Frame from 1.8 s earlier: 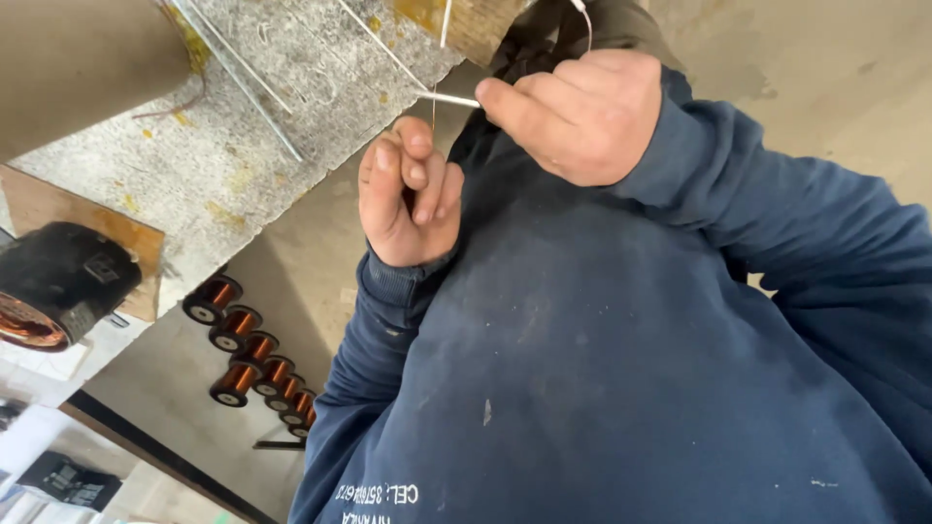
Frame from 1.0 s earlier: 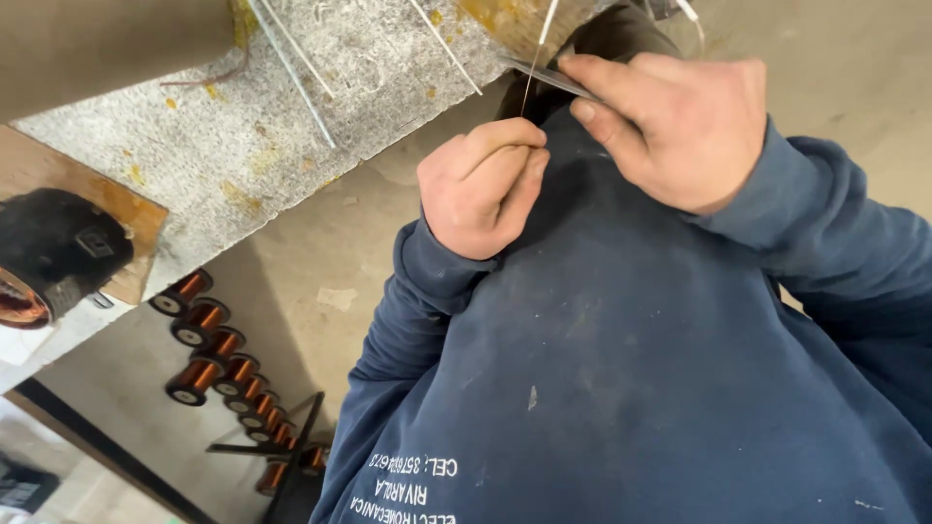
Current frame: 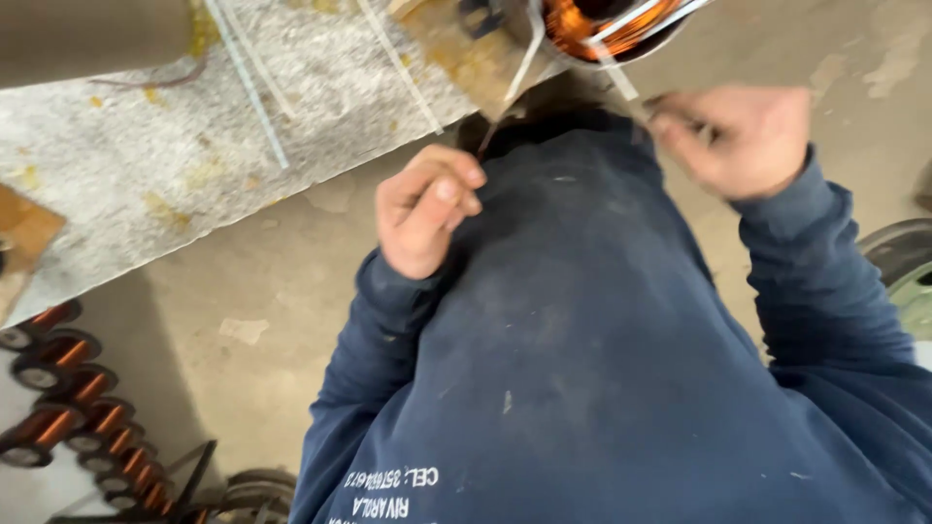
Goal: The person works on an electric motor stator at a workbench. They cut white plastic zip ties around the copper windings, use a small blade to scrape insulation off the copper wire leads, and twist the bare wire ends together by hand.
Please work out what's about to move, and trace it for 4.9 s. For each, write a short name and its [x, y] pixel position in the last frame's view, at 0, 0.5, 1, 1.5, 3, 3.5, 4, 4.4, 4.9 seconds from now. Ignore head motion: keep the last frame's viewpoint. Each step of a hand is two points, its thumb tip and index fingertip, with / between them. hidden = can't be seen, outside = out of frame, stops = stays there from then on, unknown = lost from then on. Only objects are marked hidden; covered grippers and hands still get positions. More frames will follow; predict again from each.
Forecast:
red and black diagonal cutters: hidden outside [635, 166] [337, 238] outside outside outside stops
motor stator with copper windings: [612, 15] [612, 15] [612, 15] [612, 15] [612, 15] [612, 15] [612, 15] [422, 46] [470, 81]
left hand: [450, 183]/[472, 196] [411, 217]/[429, 217] [383, 228]/[407, 238] [349, 227]/[378, 241] unknown
right hand: [671, 104]/[674, 93] outside [681, 182]/[664, 165] [479, 213]/[447, 177] outside outside outside [519, 121]/[550, 22] [593, 63]/outside

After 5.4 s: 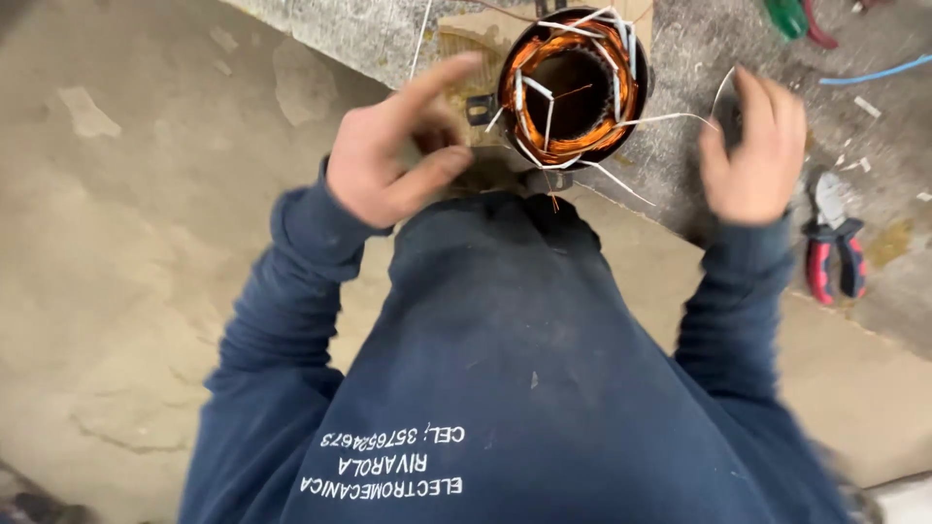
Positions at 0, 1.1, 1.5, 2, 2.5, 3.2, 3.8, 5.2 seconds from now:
small steel knife blade: [727, 109] [601, 205] [462, 219] [423, 194] [347, 107] [361, 107] [347, 134] [354, 125]
left hand: [457, 152]/[468, 69] [356, 161]/[367, 157] [352, 112]/[375, 139] [315, 124]/[309, 110] [323, 165]/[324, 153] [329, 161]/[326, 150] [323, 163]/[326, 156] [327, 163]/[335, 154]
right hand: [705, 138]/[739, 85] [579, 225]/[609, 212] [462, 241]/[478, 231] [421, 214]/[435, 208] [374, 155]/[368, 121] [391, 153]/[383, 125] [391, 183]/[378, 143] [398, 188]/[387, 143]

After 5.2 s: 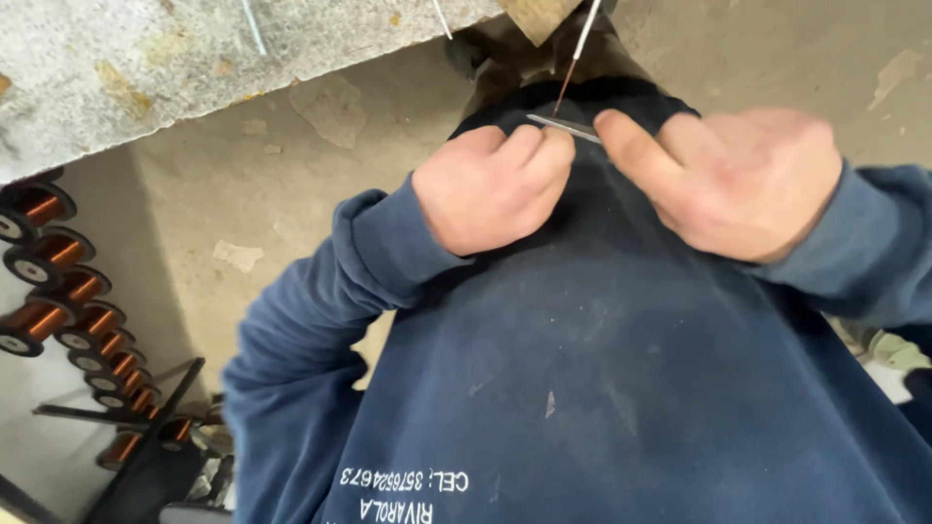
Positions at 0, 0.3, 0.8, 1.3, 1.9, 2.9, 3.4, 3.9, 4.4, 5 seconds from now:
small steel knife blade: [577, 131] [577, 123] [603, 67] [662, 69] [554, 115] [597, 116] [597, 106] [569, 123] [545, 137] [637, 94]
left hand: [543, 185]/[545, 168] [543, 168]/[529, 129] [550, 165]/[537, 125] [554, 211]/[553, 204] [495, 145]/[515, 181] [563, 177]/[571, 185] [545, 172]/[558, 184] [502, 141]/[527, 171] [504, 160]/[520, 191] [616, 197]/[595, 166]
right hand: [665, 152]/[619, 109] [668, 155]/[620, 118] [686, 142]/[630, 94] [667, 118]/[652, 99] [587, 129]/[579, 105] [603, 137]/[589, 89] [608, 119]/[590, 81] [594, 124]/[570, 93] [562, 150]/[537, 106] [684, 141]/[640, 99]

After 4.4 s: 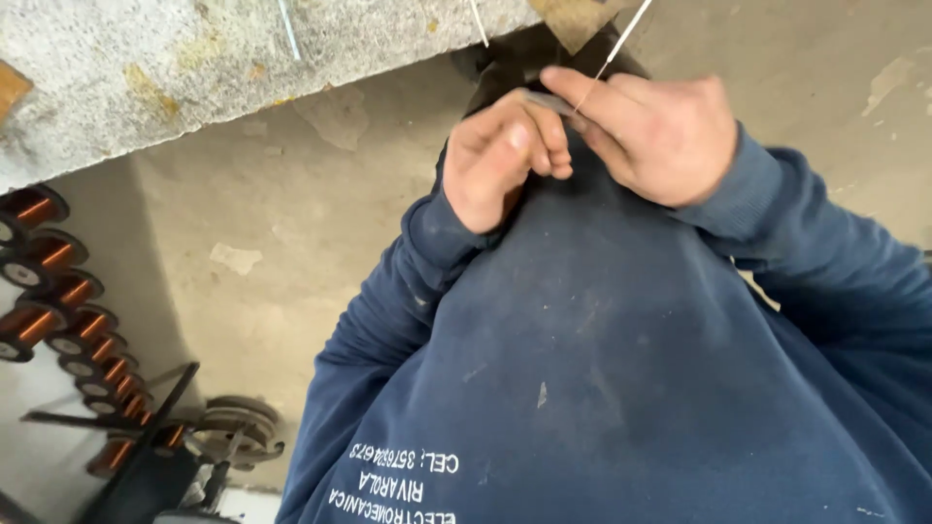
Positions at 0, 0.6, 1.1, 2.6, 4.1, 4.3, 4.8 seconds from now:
small steel knife blade: [561, 106] [664, 53] [699, 33] [686, 154] [650, 136] [639, 131] [653, 116]
left hand: [518, 129]/[533, 164] [634, 170]/[613, 137] [653, 160]/[635, 124] [575, 139]/[575, 171] [609, 152]/[609, 181] [590, 144]/[597, 171] [606, 147]/[606, 175]
right hand: [578, 121]/[554, 72] [713, 105]/[668, 57] [756, 90]/[718, 51] [691, 145]/[702, 134] [675, 158]/[663, 119] [660, 121]/[648, 83] [664, 117]/[673, 71]

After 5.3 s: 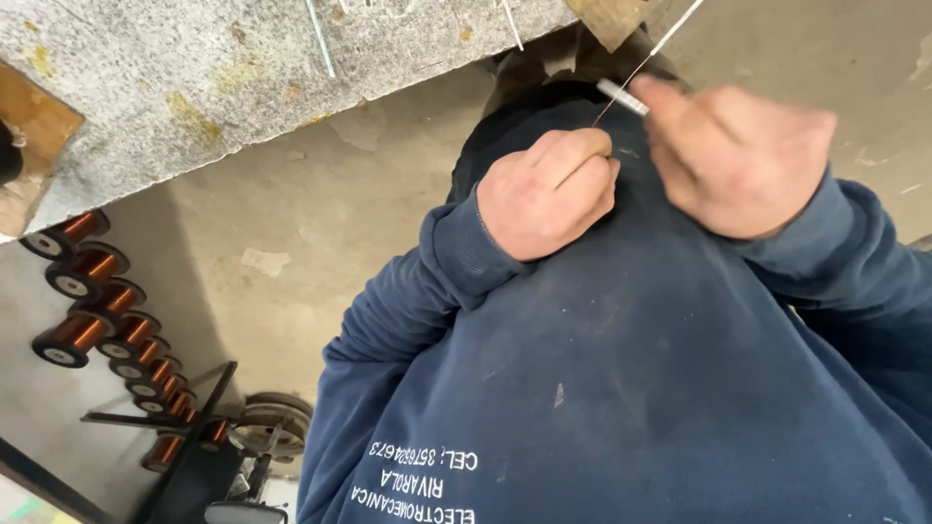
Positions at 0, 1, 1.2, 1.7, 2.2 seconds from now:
red and black diagonal cutters: hidden outside outside [821, 168] [673, 179]
left hand: [612, 166]/[606, 168] [643, 169]/[635, 177] [622, 214]/[627, 228] [606, 220]/[604, 217] [592, 211]/[588, 210]
right hand: [663, 121]/[651, 79] outside outside [831, 166]/[801, 136] [679, 197]/[644, 150]

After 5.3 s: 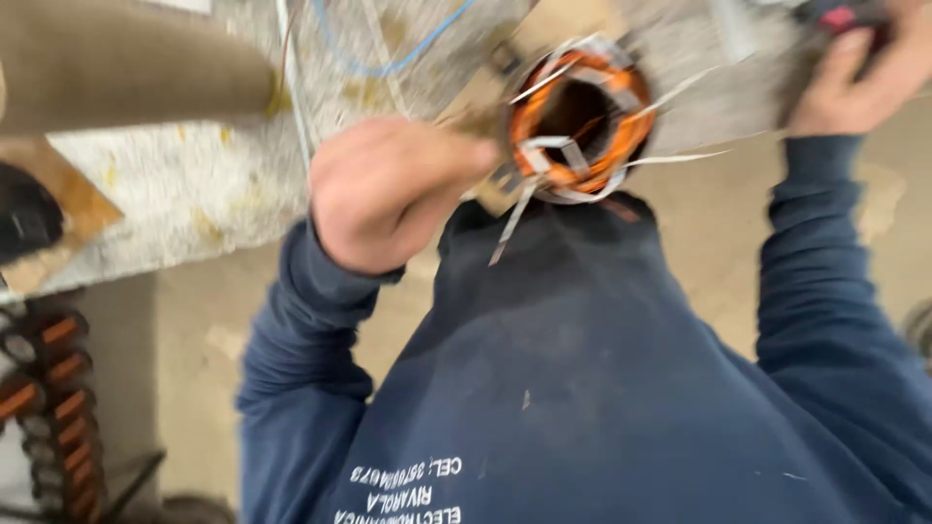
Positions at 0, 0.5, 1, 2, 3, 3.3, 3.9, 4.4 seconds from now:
red and black diagonal cutters: [842, 15] [485, 122] stops
motor stator with copper windings: [580, 119] [580, 119] [580, 119] [580, 119] [403, 180] [392, 166] [415, 174] [407, 165]
right hand: [844, 39]/[879, 8] [810, 27]/[846, 1] [723, 58]/[744, 19] [712, 124]/[697, 127] [410, 148]/[415, 141] [546, 29]/[563, 34] [481, 96]/[479, 85] [466, 126]/[483, 126]

